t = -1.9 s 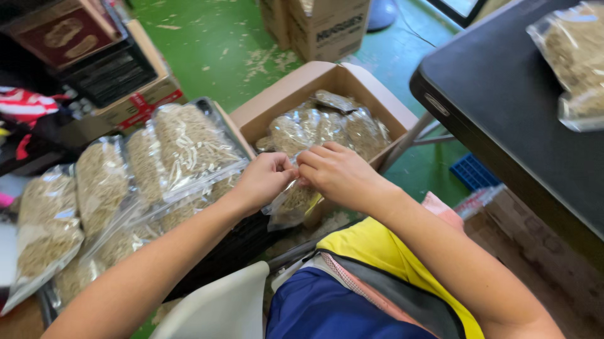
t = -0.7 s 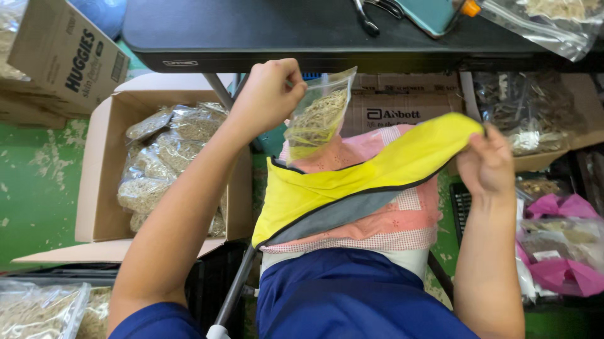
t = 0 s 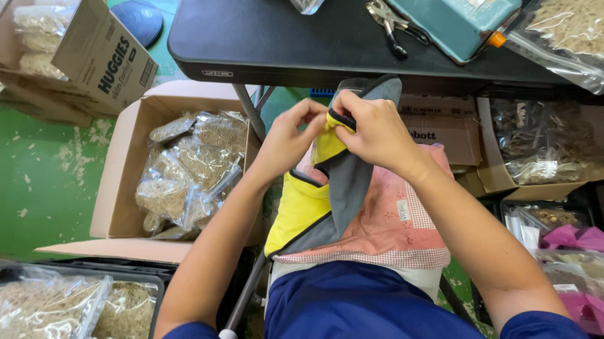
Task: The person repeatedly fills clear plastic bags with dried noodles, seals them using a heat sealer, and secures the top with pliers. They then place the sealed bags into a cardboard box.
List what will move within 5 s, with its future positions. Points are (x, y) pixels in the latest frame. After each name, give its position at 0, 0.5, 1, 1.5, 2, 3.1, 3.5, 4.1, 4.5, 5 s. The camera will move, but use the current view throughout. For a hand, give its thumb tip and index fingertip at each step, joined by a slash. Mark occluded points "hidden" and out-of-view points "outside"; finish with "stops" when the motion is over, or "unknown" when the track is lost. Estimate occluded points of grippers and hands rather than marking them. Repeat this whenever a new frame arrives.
clear zip bag of dried noodles: (314, 155) (324, 145) (329, 132) (363, 138) (333, 150) (349, 155) (350, 146) (341, 158) (317, 195) (307, 198)
yellow and grey cloth: (326, 184) (328, 186) (325, 191) (328, 209) (333, 190) (340, 200) (387, 194) stops
left hand: (324, 116)/(325, 110) (338, 120)/(334, 114) (329, 107)/(327, 106) (392, 106)/(391, 105) (343, 136)/(346, 126) (315, 126)/(318, 122) (319, 123)/(320, 114) (345, 135)/(345, 129) (328, 161)/(314, 149) (330, 235)/(331, 195)
right hand: (337, 124)/(342, 108) (345, 119)/(330, 89) (358, 124)/(339, 86) (344, 192)/(333, 176) (365, 129)/(349, 109) (423, 151)/(407, 123) (404, 165)/(403, 110) (364, 139)/(363, 130) (363, 180)/(355, 181) (324, 197)/(327, 174)

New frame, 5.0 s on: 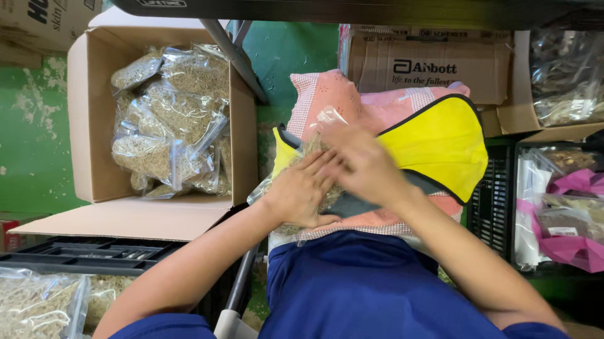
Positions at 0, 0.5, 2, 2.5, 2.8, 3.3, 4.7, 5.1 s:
clear zip bag of dried noodles: (304, 174) (311, 165) (316, 164) (314, 160) (314, 160) (312, 160) outside outside
left hand: (334, 217)/(333, 167) (328, 200)/(336, 154) (333, 187)/(329, 137) (333, 185)/(329, 136) (334, 184)/(328, 135) (336, 182)/(328, 134) (257, 31)/outside outside
right hand: (325, 178)/(327, 147) (278, 198)/(279, 167) (358, 150)/(353, 145) (350, 141)/(350, 139) (343, 135)/(346, 134) (324, 123)/(330, 119) outside unknown

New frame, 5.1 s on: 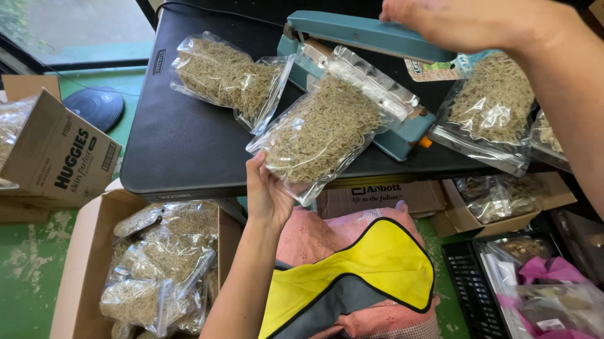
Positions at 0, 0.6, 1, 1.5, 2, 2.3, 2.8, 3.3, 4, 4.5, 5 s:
clear zip bag of dried noodles: (323, 129) (319, 130) (319, 128) (319, 130) (320, 130) (321, 132) (319, 129) (355, 173) (471, 120) stops
clear zip bag of dried noodles: (231, 80) (231, 80) (231, 80) (231, 80) (231, 80) (231, 80) (231, 80) (231, 80) (231, 80) (231, 77) (243, 107)
teal heat sealer: (350, 70) (357, 81) (357, 77) (355, 79) (352, 79) (355, 80) (355, 79) (359, 85) stops
left hand: (258, 154)/(284, 145) (258, 152)/(285, 144) (259, 154)/(284, 146) (258, 155)/(283, 146) (259, 155)/(283, 145) (261, 155)/(284, 145) (263, 148)/(284, 140) (285, 176)/(308, 159) (413, 171)/(416, 153) (284, 113)/(276, 104) (277, 145)/(274, 146)

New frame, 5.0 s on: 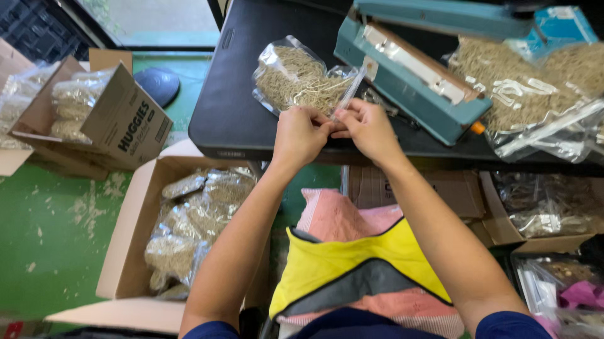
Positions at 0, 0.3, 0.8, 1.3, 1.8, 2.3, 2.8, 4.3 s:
clear zip bag of dried noodles: (304, 83) (303, 134) (319, 220) (341, 215) (343, 209) (332, 205) (321, 202) hidden
yellow and grey cloth: (363, 264) (363, 264) (363, 264) (363, 264) (395, 261) (331, 245) (327, 251) (330, 255)
left hand: (329, 123)/(325, 124) (337, 175)/(332, 174) (300, 204)/(297, 205) (321, 187)/(315, 191) (336, 171)/(330, 175) (331, 169)/(327, 173) (320, 179)/(320, 176) (339, 200)/(343, 192)
right hand: (338, 111)/(333, 113) (342, 154)/(340, 160) (342, 202)/(344, 219) (452, 245)/(467, 247) (471, 233)/(466, 210) (335, 197)/(344, 186) (343, 196)/(336, 170) (341, 200)/(341, 179)

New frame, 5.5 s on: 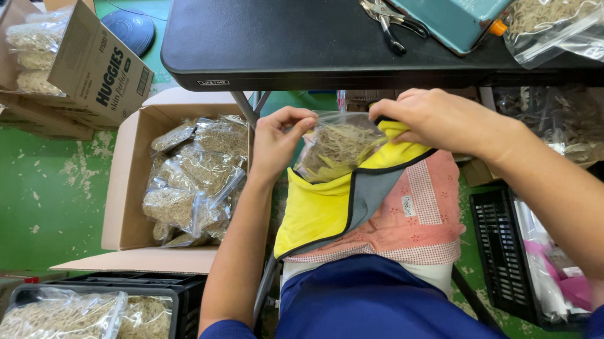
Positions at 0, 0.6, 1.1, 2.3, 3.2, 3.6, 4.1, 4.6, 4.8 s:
clear zip bag of dried noodles: (338, 146) (358, 148) (354, 150) (346, 149) (317, 200) (305, 205) (302, 196) (293, 193) (292, 193)
yellow and grey cloth: (344, 198) (382, 197) stops
left hand: (311, 120)/(313, 117) (328, 124)/(328, 120) (328, 128)/(330, 124) (348, 140)/(347, 120) (330, 196)/(326, 169) (323, 237)/(328, 192) (326, 233)/(333, 194) (324, 220)/(329, 188) (325, 220)/(329, 189)
right hand: (395, 142)/(375, 115) (440, 153)/(434, 101) (395, 130)/(391, 119) (358, 138)/(358, 121) (354, 177)/(348, 180) (343, 195)/(342, 187) (276, 221)/(279, 199) (286, 216)/(287, 198) (289, 212)/(289, 196)

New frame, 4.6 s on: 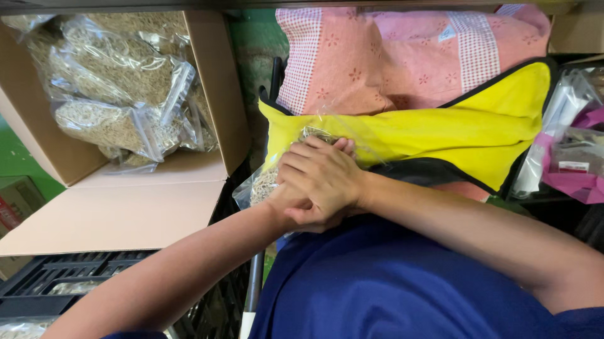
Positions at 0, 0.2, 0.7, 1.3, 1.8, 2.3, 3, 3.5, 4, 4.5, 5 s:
clear zip bag of dried noodles: (297, 165) (295, 164) (305, 165) (311, 164) (312, 163) (316, 161) (311, 166) (313, 172) (314, 198) outside hidden
left hand: (344, 204)/(358, 159) (345, 202)/(356, 155) (345, 194)/(359, 152) (355, 212)/(359, 155) (353, 209)/(358, 154) (354, 207)/(358, 152) (356, 207)/(356, 151) (358, 212)/(357, 153) (343, 209)/(316, 160) (464, 214)/outside unknown
right hand: (290, 215)/(288, 179) (295, 213)/(291, 177) (301, 203)/(288, 177) (379, 149)/(380, 148) (386, 159)/(383, 152) (376, 140)/(377, 139) (345, 125)/(349, 116) (321, 105)/(330, 102) (343, 142)/(355, 132) unknown

